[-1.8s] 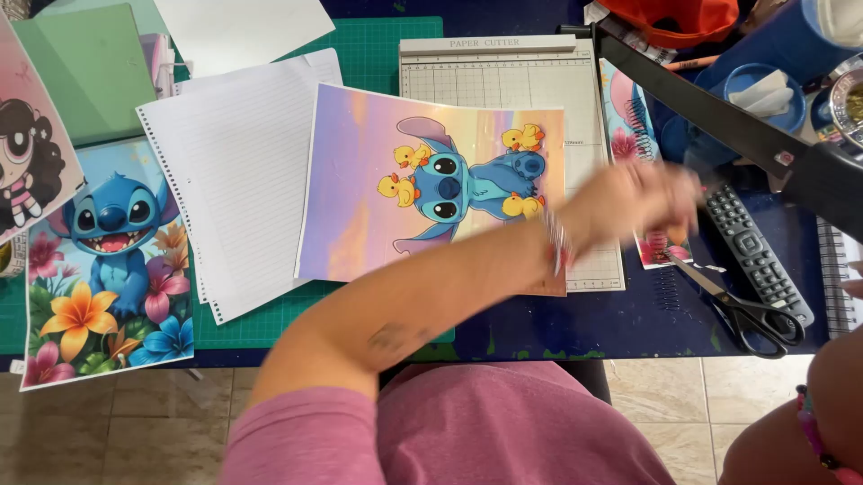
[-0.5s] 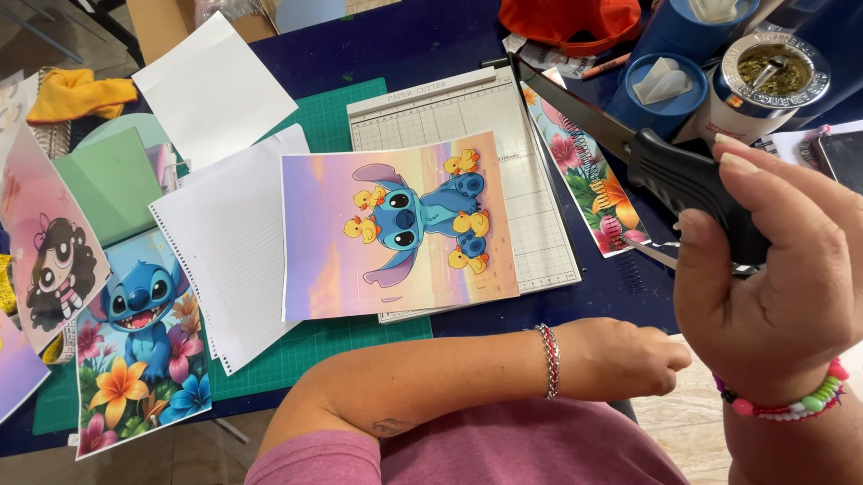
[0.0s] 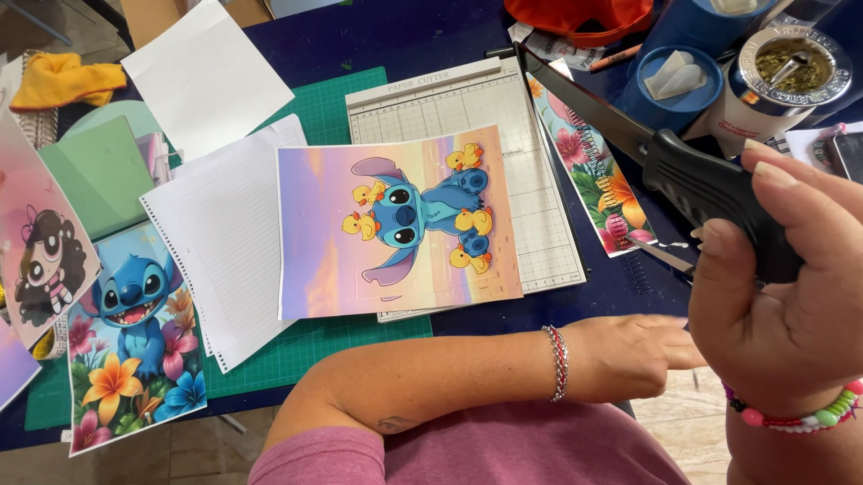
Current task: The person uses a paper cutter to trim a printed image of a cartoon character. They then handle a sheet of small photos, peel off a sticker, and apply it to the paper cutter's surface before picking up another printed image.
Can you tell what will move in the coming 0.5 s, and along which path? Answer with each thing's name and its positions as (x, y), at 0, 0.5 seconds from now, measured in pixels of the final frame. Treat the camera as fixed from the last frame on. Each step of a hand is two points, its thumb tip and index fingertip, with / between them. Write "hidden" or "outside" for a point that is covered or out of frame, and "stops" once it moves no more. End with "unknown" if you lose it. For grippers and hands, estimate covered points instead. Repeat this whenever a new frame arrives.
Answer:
left hand: (655, 374)/(657, 378) (654, 384)/(644, 398)

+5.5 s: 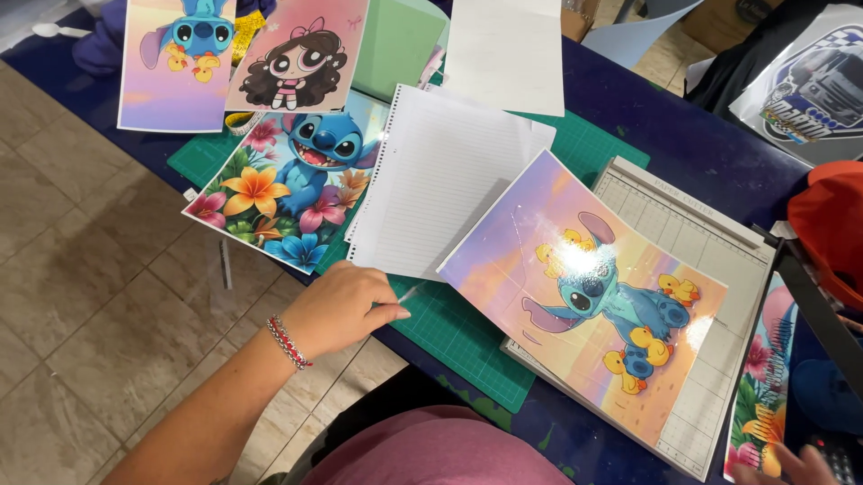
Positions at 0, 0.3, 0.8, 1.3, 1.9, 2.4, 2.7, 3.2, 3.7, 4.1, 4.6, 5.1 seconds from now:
Stitch with ducklings print: (589, 294) (589, 294) (589, 294) (589, 294) (572, 283) (550, 263) (568, 283) (624, 304) (607, 298) (602, 290) (598, 283) (601, 281)
paper cutter blade arm with black handle: (829, 330) (829, 330) (829, 330) (829, 330) (829, 330) (829, 330) (829, 330) outside outside outside outside outside
thin white offcut strip: (409, 292) (392, 313) (458, 343) hidden hidden hidden hidden hidden hidden hidden hidden hidden
left hand: (405, 317)/(395, 308) (393, 313)/(416, 303) (451, 359)/(447, 351) outside/(703, 469) (531, 161)/(520, 138) (521, 132)/(518, 139) (553, 136)/(557, 155) (692, 351)/(723, 293) (702, 423)/(757, 313) (701, 416)/(755, 303) stops

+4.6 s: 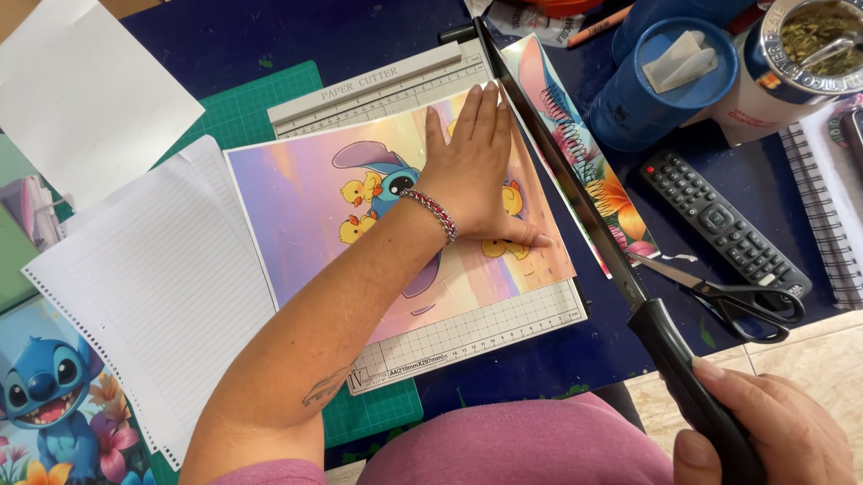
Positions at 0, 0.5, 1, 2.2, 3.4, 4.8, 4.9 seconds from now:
paper cutter blade arm with black handle: (628, 290) (611, 289) (615, 288) (594, 280) (593, 285) (590, 277) (589, 277)
right hand: (691, 426)/(711, 358) (660, 426)/(682, 368) (648, 398)/(657, 357) (608, 378)/(623, 324) (609, 380)/(622, 325) (608, 379)/(616, 320) (608, 379)/(616, 319)

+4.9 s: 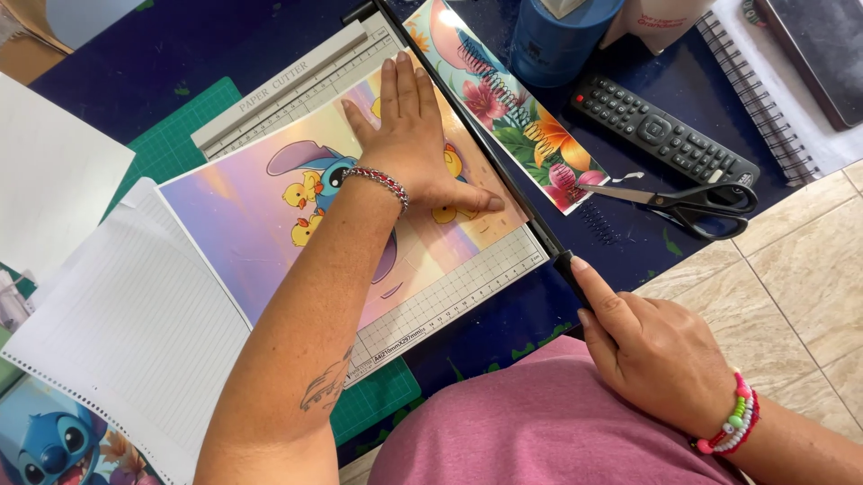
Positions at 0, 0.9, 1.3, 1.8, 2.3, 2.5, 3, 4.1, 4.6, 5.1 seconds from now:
Stitch with ducklings print: (343, 205) (346, 203) (347, 203) (340, 219) (340, 219) (340, 219) (340, 219) (340, 219) (319, 256) outside
paper cutter blade arm with black handle: (537, 225) (541, 226) (561, 217) (562, 116) (548, 130) (549, 142) (540, 170) stops
left hand: (504, 212)/(421, 69) (502, 210)/(423, 63) (499, 209)/(421, 52) (475, 80)/(503, 79) (551, 96)/(580, 117) (607, 261)/(624, 254) (544, 416)/(550, 393) (308, 377)/(265, 352) (251, 352)/(234, 329) outside
right hand: (586, 318)/(579, 259) (587, 314)/(582, 255) (623, 314)/(623, 252) (721, 164)/(709, 97) (695, 156)/(684, 103) (683, 172)/(682, 115) (555, 166)/(581, 161) (670, 132)/(670, 116) (632, 241)/(629, 202) (411, 331)/(376, 233)

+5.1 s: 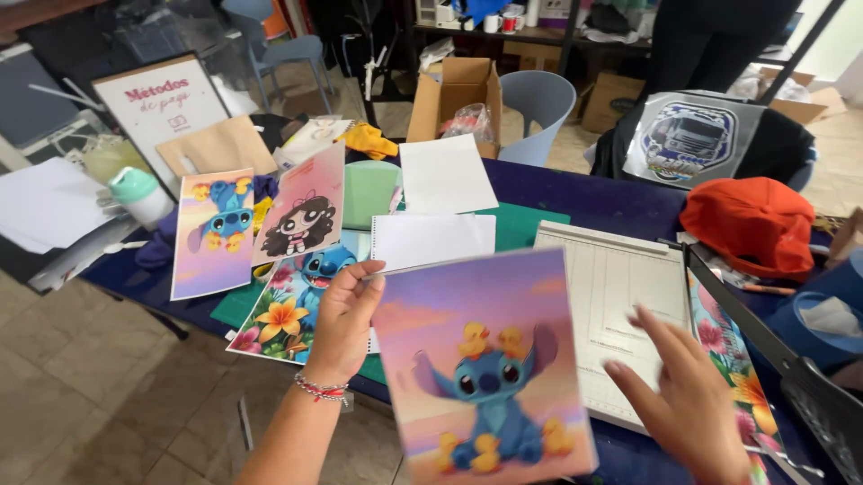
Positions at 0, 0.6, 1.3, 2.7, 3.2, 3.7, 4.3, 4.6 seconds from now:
Stitch with ducklings print: (483, 366) (481, 365) (486, 364) (429, 260) (424, 252) (471, 243) (545, 241) (506, 283)
left hand: (380, 281)/(385, 268) (421, 353)/(408, 376) (423, 357)/(432, 357) (390, 268)/(363, 228) (365, 240)/(365, 234) (392, 249)/(388, 220) (555, 361)/(566, 310) (425, 256)/(425, 228)
right hand: (613, 366)/(636, 313) (588, 284)/(585, 293) (610, 269)/(606, 278) unknown

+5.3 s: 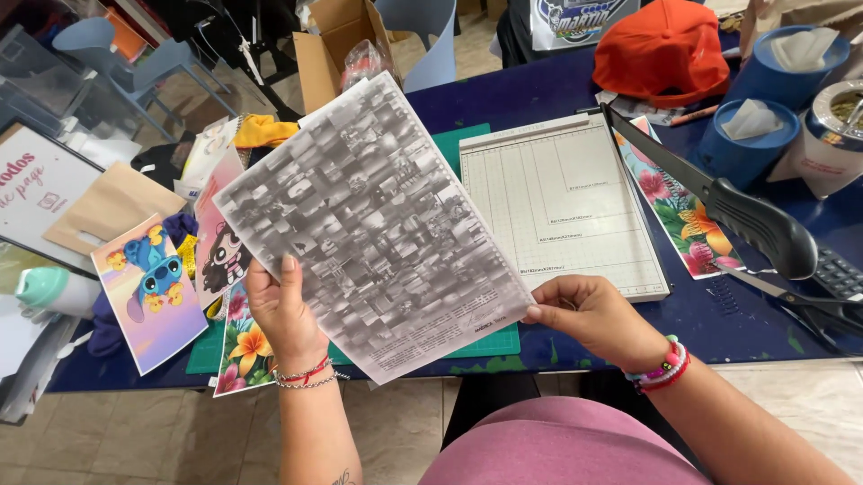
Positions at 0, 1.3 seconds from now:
Stitch with ducklings print: (375, 232) (283, 215)
left hand: (286, 256)/(274, 244) (231, 267)/(226, 248)
right hand: (524, 311)/(521, 301) (646, 300)/(614, 318)

